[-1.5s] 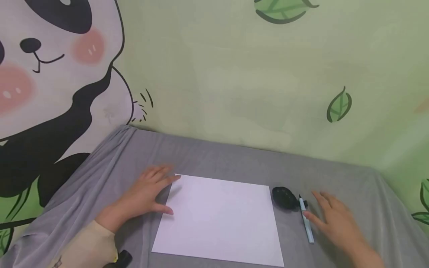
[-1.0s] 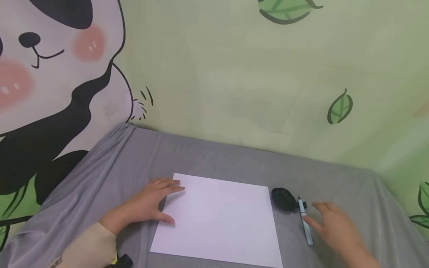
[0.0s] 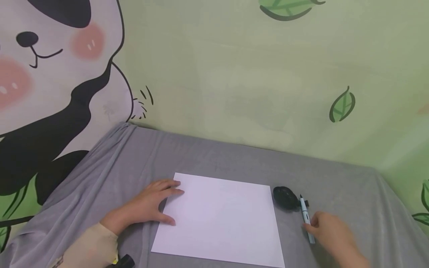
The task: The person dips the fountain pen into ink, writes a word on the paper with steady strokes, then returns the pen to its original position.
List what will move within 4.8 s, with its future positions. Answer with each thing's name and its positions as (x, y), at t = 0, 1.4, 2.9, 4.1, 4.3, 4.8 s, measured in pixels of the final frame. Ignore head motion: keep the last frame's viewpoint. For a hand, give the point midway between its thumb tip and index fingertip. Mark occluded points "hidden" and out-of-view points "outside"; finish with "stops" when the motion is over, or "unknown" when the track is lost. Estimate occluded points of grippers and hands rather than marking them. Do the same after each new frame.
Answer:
light blue fountain pen: (307, 220) (319, 206) (330, 198) (323, 199) (323, 199) (321, 192)
right hand: (298, 220) (314, 205) (320, 193) (312, 190) (311, 189) (309, 184)

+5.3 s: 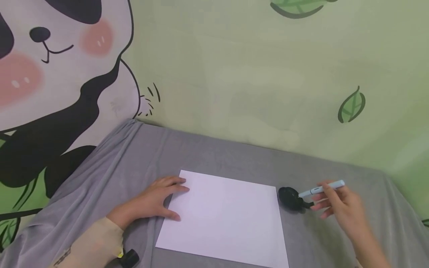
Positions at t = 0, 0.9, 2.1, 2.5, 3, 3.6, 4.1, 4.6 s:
light blue fountain pen: (320, 189) (313, 196) (309, 200) (310, 201) (309, 201) (311, 200) (314, 199) (318, 198)
right hand: (308, 182) (301, 188) (293, 192) (294, 192) (294, 192) (296, 192) (299, 191) (300, 188)

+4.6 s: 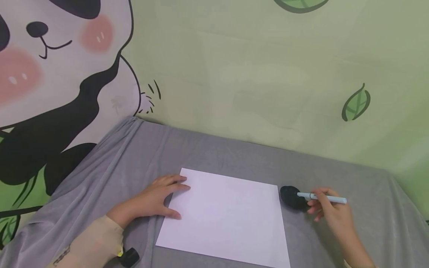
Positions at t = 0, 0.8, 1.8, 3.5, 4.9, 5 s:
light blue fountain pen: (320, 197) (324, 190) (309, 174) (254, 187) (246, 193) (246, 193)
right hand: (302, 187) (300, 182) (283, 168) (236, 181) (229, 186) (229, 186)

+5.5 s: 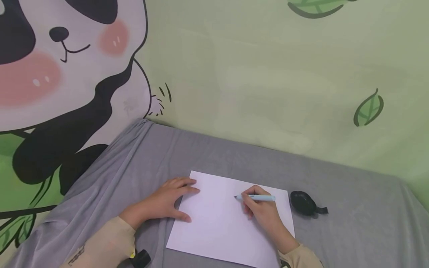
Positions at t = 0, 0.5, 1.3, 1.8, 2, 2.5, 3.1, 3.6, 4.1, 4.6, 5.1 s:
light blue fountain pen: (255, 197) (256, 198) (258, 198) (259, 198) (259, 198) (260, 199) (263, 199) (265, 199) (266, 198) (269, 198) (271, 197)
right hand: (238, 191) (239, 191) (240, 191) (242, 191) (242, 191) (242, 191) (245, 191) (248, 191) (250, 191) (252, 191) (254, 191)

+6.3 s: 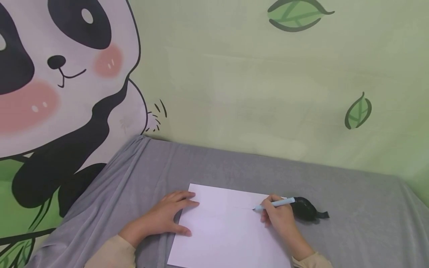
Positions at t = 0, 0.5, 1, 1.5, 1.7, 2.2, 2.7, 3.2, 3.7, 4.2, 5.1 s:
light blue fountain pen: (274, 205) (275, 204) (274, 201) (265, 206) (265, 206) (263, 206) (263, 206) (263, 206) (263, 207) (263, 208) (260, 210)
right hand: (257, 199) (258, 198) (253, 192) (246, 196) (245, 198) (244, 198) (245, 199) (245, 199) (245, 200) (244, 201) (242, 204)

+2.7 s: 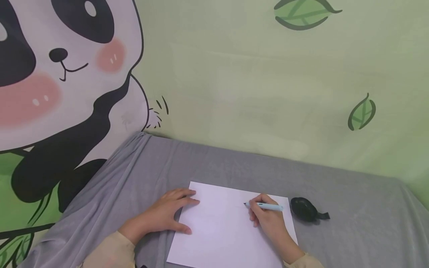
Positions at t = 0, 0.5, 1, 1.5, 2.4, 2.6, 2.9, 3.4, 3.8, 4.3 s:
light blue fountain pen: (264, 205) (264, 206) (264, 207) (263, 207) (261, 209) stops
right hand: (245, 198) (246, 199) (245, 199) (245, 200) (243, 203) (243, 203) stops

